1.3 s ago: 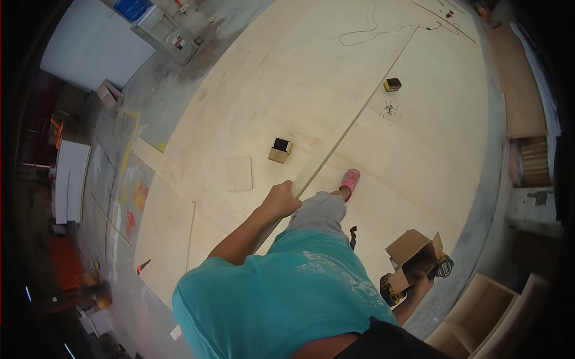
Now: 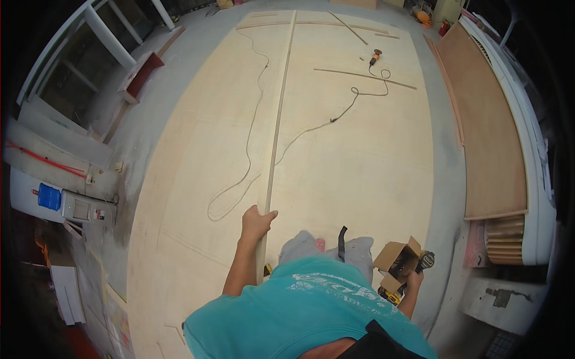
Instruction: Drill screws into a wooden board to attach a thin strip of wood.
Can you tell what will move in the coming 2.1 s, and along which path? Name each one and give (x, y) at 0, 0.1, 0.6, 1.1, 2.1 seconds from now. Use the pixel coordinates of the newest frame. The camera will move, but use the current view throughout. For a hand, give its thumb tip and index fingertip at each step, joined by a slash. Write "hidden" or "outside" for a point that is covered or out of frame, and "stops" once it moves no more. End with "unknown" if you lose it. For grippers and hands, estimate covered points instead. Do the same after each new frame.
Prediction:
long pale wooden strip: (270, 153) (292, 103) (309, 9) outside outside
yellow and black cordless drill with open cardboard box of screws: (402, 267) (417, 230) (397, 52) outside outside
left hand: (275, 213)/(266, 216) (296, 153)/(285, 158) (314, 21)/(309, 22) outside outside
right hand: (407, 272)/(413, 263) (423, 231)/(427, 224) (401, 49)/(403, 51) outside outside

